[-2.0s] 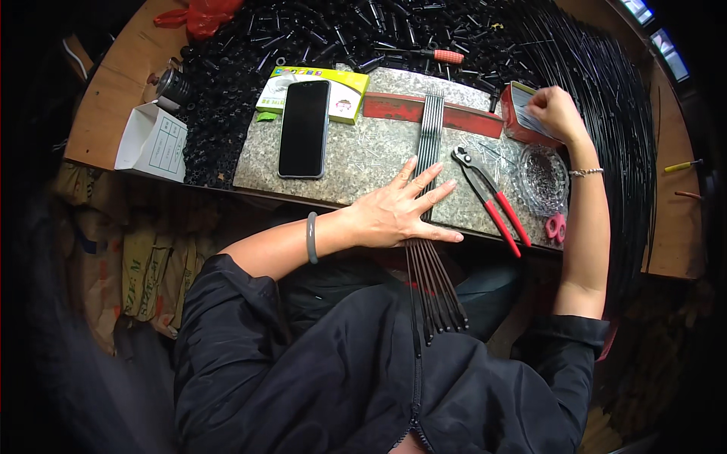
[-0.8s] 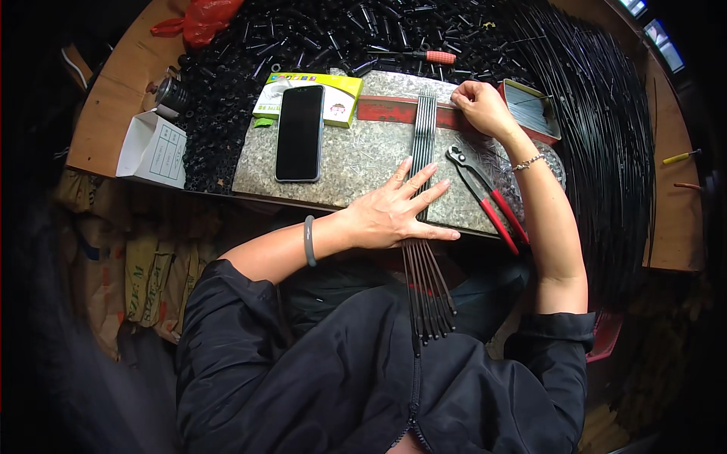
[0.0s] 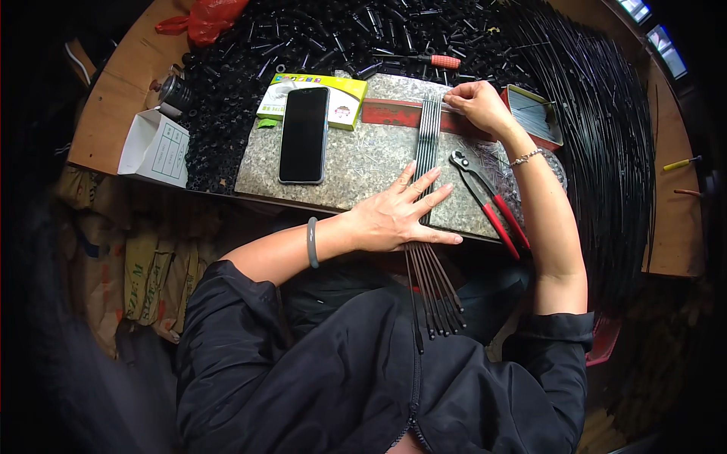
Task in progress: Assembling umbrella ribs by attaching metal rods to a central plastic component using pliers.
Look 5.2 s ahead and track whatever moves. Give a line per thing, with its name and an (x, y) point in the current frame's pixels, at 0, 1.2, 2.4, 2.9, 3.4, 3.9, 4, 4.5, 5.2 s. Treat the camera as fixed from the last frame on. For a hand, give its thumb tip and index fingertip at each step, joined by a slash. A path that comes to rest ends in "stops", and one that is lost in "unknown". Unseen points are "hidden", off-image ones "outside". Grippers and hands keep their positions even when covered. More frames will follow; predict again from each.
bundle of black umbrella ribs: (421, 221) (446, 220) (436, 252) (434, 254) (434, 251) (432, 251) (432, 249) (433, 264) (424, 203)
thin metal wire: hidden hidden (496, 293) (485, 290) (489, 289) (487, 290) (481, 292) (466, 304) (464, 242)
left hand: (422, 237)/(465, 239) (480, 266)/(511, 235) (458, 284)/(480, 271) (463, 295)/(488, 262) (451, 301)/(480, 271) (454, 300)/(478, 270) (453, 297)/(476, 269) (458, 303)/(472, 277) (396, 223)/(446, 173)
right hand: (447, 99)/(449, 102) (534, 108)/(537, 105) (515, 298)/(526, 299) (503, 295)/(512, 294) (513, 292)/(518, 293) (507, 293)/(514, 294) (498, 297)/(507, 295) (481, 314)/(493, 306) (405, 284)/(427, 224)

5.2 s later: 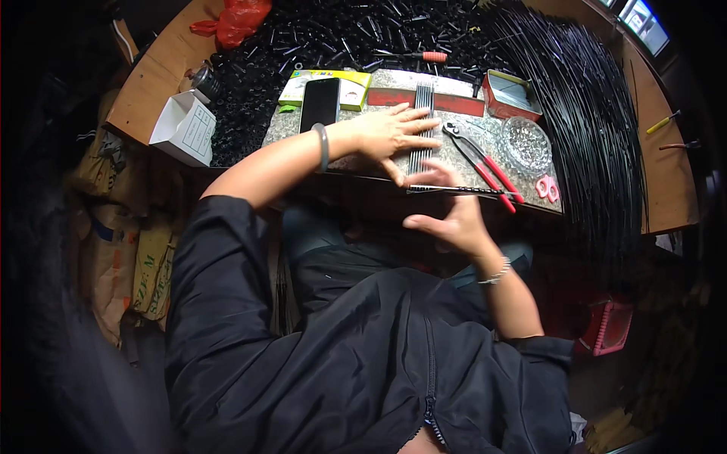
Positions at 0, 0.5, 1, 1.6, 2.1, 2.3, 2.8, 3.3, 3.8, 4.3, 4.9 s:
bundle of black umbrella ribs: (421, 159) (526, 266) (498, 272) (455, 280) (429, 287) (433, 281) (435, 289) (415, 310) stops
thin metal wire: hidden (397, 220) hidden hidden (463, 198) (468, 198) (464, 192) (439, 205) (435, 213) stops
thin metal wire: (460, 191) (648, 337) hidden hidden (463, 203) (471, 204) (468, 201) (445, 217) (436, 223) stops
black plastic umbrella runner: hidden hidden hidden hidden hidden hidden hidden (372, 184) (385, 187) (387, 192) (379, 201)
slim black plastic notch piece: hidden hidden hidden hidden hidden hidden hidden (386, 187) (412, 199) (421, 202) (428, 205)
left hand: (400, 187)/(439, 141) (460, 238)/(456, 227) (460, 243)/(464, 202) (487, 226)/(519, 221) (369, 69)/(365, 58) (397, 59)/(398, 51) (464, 80)/(467, 72) (393, 185)/(409, 194) (407, 194)/(421, 200) (421, 200)/(434, 196) (402, 197)/(431, 194)
right hand: (409, 220)/(423, 166) (622, 296)/(601, 289) (430, 203)/(425, 208) (460, 219)/(433, 206) (456, 197)/(433, 211) (460, 196)/(436, 209) (459, 199)/(435, 206) (435, 233)/(425, 235) (428, 242)/(413, 241) stops

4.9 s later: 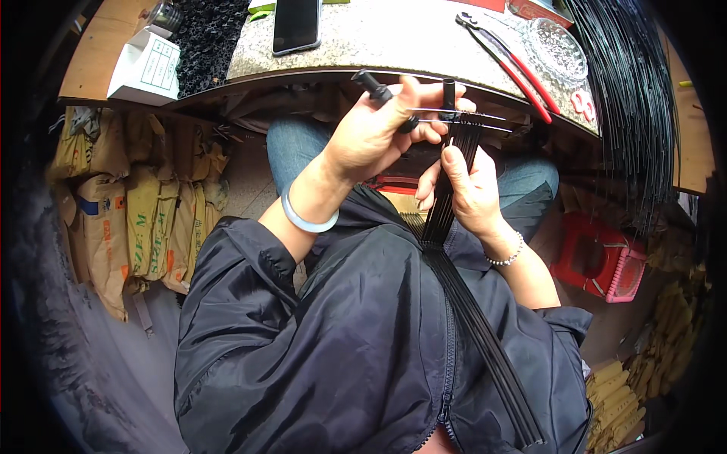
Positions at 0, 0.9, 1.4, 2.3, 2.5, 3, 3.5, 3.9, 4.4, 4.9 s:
thin metal wire: (461, 112) (468, 114) (470, 113) (456, 116) (453, 116) (446, 122) (446, 110) (442, 108) (446, 106) (449, 112)
thin metal wire: (466, 125) (464, 121) (467, 122) (457, 121) (455, 121) (453, 122) (453, 117) (452, 113) (455, 112) (458, 115)
black plastic umbrella runner: (381, 94) (388, 107) (395, 98) (386, 103) (387, 100) (388, 97) (446, 45) (448, 43) (449, 66) (448, 69)
left hand: (413, 86)/(452, 87) (443, 121)/(449, 96) (436, 121)/(443, 108) (434, 125)/(440, 121) (434, 126)/(441, 119) (432, 123)/(439, 115) (441, 38)/(469, 55) (450, 43)/(464, 42) (453, 75)/(462, 65) (448, 88)/(458, 89)
right hand: (447, 148)/(428, 144) (457, 144)/(437, 147) (464, 141)/(425, 150) (464, 133)/(405, 171) (462, 136)/(412, 180) (466, 134)/(414, 182) (465, 129)/(427, 178) stops

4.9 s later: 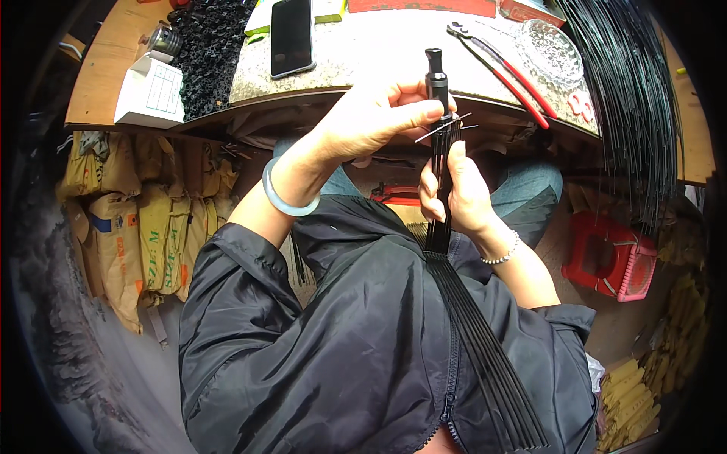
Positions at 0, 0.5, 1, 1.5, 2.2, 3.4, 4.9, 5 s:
bundle of black umbrella ribs: (436, 254) (435, 255) (433, 250) (440, 174) (447, 112) (410, 122) stops
thin metal wire: (443, 127) (451, 131) (451, 129) hidden hidden (444, 93) (437, 94) (434, 92)
black plastic umbrella runner: (437, 85) (448, 91) (460, 95) (468, 72) (471, 25) (433, 47) (418, 55) (415, 52)
left hand: (439, 105)/(450, 105) (451, 160)/(457, 105) (447, 144)/(465, 111) (435, 104)/(460, 99) (471, 118)/(456, 57) (430, 88)/(431, 66) (432, 102)/(431, 71) (428, 99)/(428, 68)
right hand: (461, 140)/(430, 193) (469, 142)/(435, 193) (476, 142)/(443, 195) (480, 135)/(420, 172) (471, 96)/(426, 108) (439, 115)/(431, 101) (441, 112)/(438, 107) (439, 113)/(436, 108)

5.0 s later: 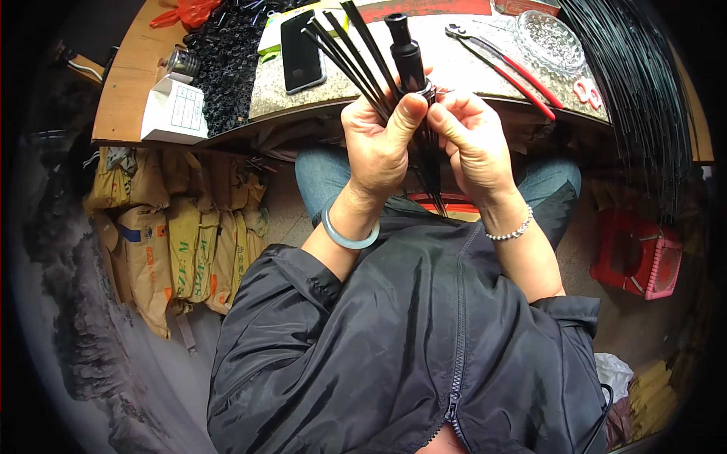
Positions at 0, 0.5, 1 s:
bundle of black umbrella ribs: (409, 127) (409, 123) (390, 113)
thin metal wire: (429, 92) (427, 94) (382, 67)
black plastic umbrella runner: (407, 57) (407, 59) (366, 31)
left hand: (422, 99)/(421, 71) (409, 105)/(422, 71) (335, 80)/(396, 33)
right hand: (436, 112)/(434, 108) (434, 107)/(425, 108) (391, 161)/(397, 146)

